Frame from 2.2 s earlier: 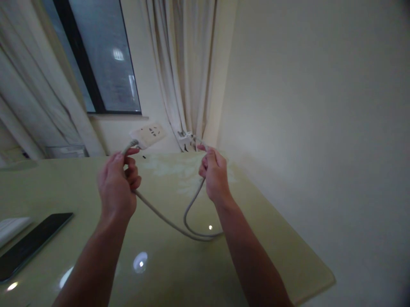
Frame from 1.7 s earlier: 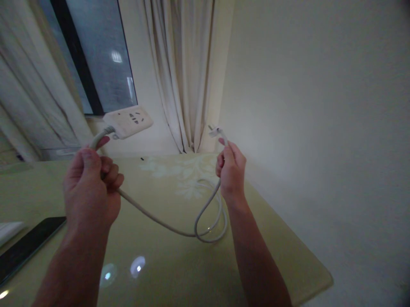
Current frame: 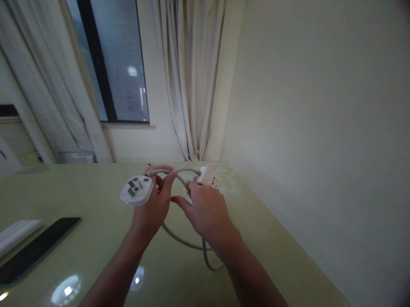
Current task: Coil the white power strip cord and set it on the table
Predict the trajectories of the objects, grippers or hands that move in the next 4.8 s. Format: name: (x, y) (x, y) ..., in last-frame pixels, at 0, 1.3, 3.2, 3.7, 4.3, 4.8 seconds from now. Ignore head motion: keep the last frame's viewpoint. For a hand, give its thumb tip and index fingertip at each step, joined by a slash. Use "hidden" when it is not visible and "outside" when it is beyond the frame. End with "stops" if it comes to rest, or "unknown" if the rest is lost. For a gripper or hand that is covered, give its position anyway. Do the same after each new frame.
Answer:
white power strip with cord: (186, 198) (177, 216) (223, 201) (212, 192) (177, 214) (183, 201)
left hand: (174, 173)/(172, 173) (164, 168)/(166, 176) (141, 164)/(143, 168) unknown
right hand: (172, 197)/(186, 194) (176, 196)/(164, 191) (276, 151)/(266, 160) (267, 147)/(266, 154) (179, 166)/(167, 179) (188, 160)/(177, 173)

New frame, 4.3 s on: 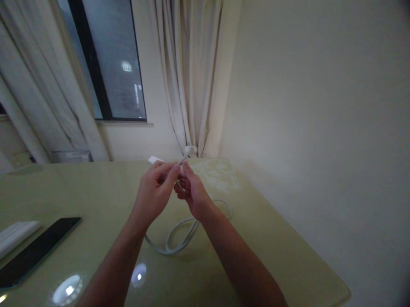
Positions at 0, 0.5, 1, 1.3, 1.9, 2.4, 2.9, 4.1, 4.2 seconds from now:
white power strip with cord: (183, 209) (188, 196) (167, 188) (154, 185) (163, 192) (164, 211) (184, 213) (181, 222) (180, 222)
left hand: (183, 167)/(182, 169) (189, 171)/(188, 169) (176, 166)/(174, 166) (168, 161)/(165, 162) (159, 155)/(161, 160) (151, 161)/(153, 164) (135, 165)/(134, 169) (148, 238)/(160, 223) (149, 236)/(158, 220)
right hand: (182, 161)/(170, 175) (192, 155)/(180, 169) (181, 163)/(193, 171) (168, 176)/(179, 161) (177, 180)/(172, 177) (175, 202)/(170, 197) (230, 218)/(225, 223) (211, 229)/(205, 232) (211, 230)/(205, 233)

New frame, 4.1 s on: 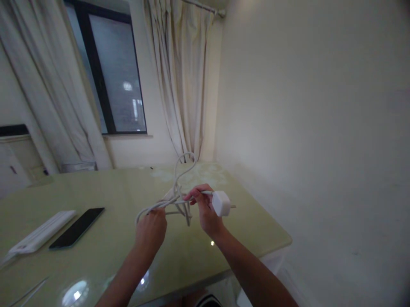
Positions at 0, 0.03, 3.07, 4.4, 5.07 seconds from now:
white power strip with cord: (178, 198) (178, 198) (180, 205) (142, 191) (142, 191)
left hand: (157, 214)/(164, 207) (157, 212)/(162, 204) (166, 198)/(173, 196) (183, 213)/(186, 206) (185, 218)/(188, 205)
right hand: (193, 189)/(191, 195) (193, 190)/(191, 196) (180, 195)/(179, 202) (169, 221)/(166, 222) (170, 222)/(166, 216)

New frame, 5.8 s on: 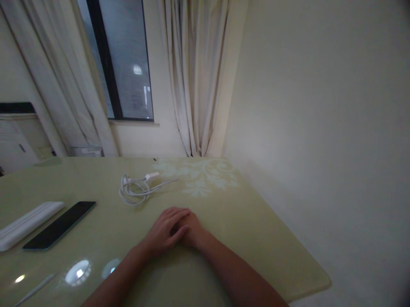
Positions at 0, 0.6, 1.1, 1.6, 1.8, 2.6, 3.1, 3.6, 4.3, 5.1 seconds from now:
white power strip with cord: (140, 188) (140, 188) (150, 191) (174, 199) (169, 203) (173, 205) (170, 203) (181, 202) (186, 204) (189, 191)
left hand: (186, 228)/(191, 213) (134, 193)/(122, 191) (141, 196)/(141, 191) (168, 201)/(166, 200) (158, 199)/(151, 195) (150, 198)/(153, 194) (146, 196)/(147, 195) (164, 206)/(164, 205) (168, 214)/(171, 211) (157, 200)/(152, 200)
right hand: (166, 229)/(163, 219) (166, 225)/(169, 218) (172, 204)/(170, 205) (182, 200)/(182, 197) (174, 209)/(173, 204) (181, 199)/(179, 205) (179, 200)/(176, 207) (198, 192)/(194, 198) (213, 191)/(209, 196) (207, 187)/(213, 186)

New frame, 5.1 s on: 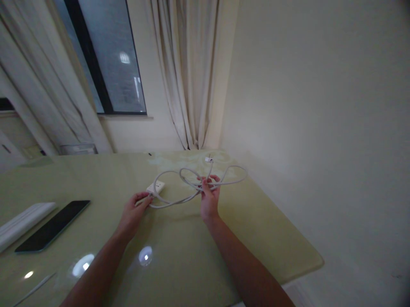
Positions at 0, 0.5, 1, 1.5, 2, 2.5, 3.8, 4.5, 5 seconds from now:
white power strip with cord: (186, 184) (174, 191) (168, 192) (166, 188) (166, 189) (168, 192) (163, 194) (166, 193) (180, 188)
left hand: (154, 195)/(149, 195) (175, 207)/(154, 183) (176, 207)/(170, 198) (167, 202)/(172, 203) (169, 203)/(173, 196) (171, 206)/(179, 202) (177, 214)/(179, 198) (122, 193)/(106, 180) (135, 196)/(124, 187)
right hand: (204, 180)/(210, 178) (176, 200)/(179, 188) (188, 190)/(184, 188) (191, 185)/(186, 190) (179, 193)/(178, 196) (187, 190)/(192, 187) (173, 200)/(174, 198) (206, 181)/(207, 186) (225, 174)/(218, 180)

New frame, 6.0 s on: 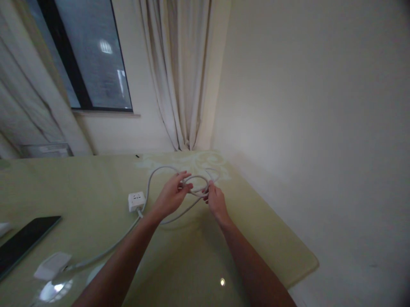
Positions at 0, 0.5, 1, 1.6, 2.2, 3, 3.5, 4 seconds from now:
white power strip with cord: (160, 201) (163, 179) (160, 187) (161, 188) (176, 191) (167, 201) (167, 188) (165, 188)
left hand: (192, 184)/(190, 176) (160, 165)/(148, 152) (165, 169)/(156, 157) (161, 164)/(151, 151) (163, 169)/(170, 186) (166, 166)/(165, 164) (143, 160)/(147, 159) (139, 162)/(137, 163)
right hand: (209, 179)/(204, 194) (180, 166)/(188, 174) (156, 201)/(164, 198) (166, 180)/(163, 175) (217, 151)/(221, 152) (168, 179)/(174, 175) (201, 145)/(201, 154) (243, 139)/(234, 148)

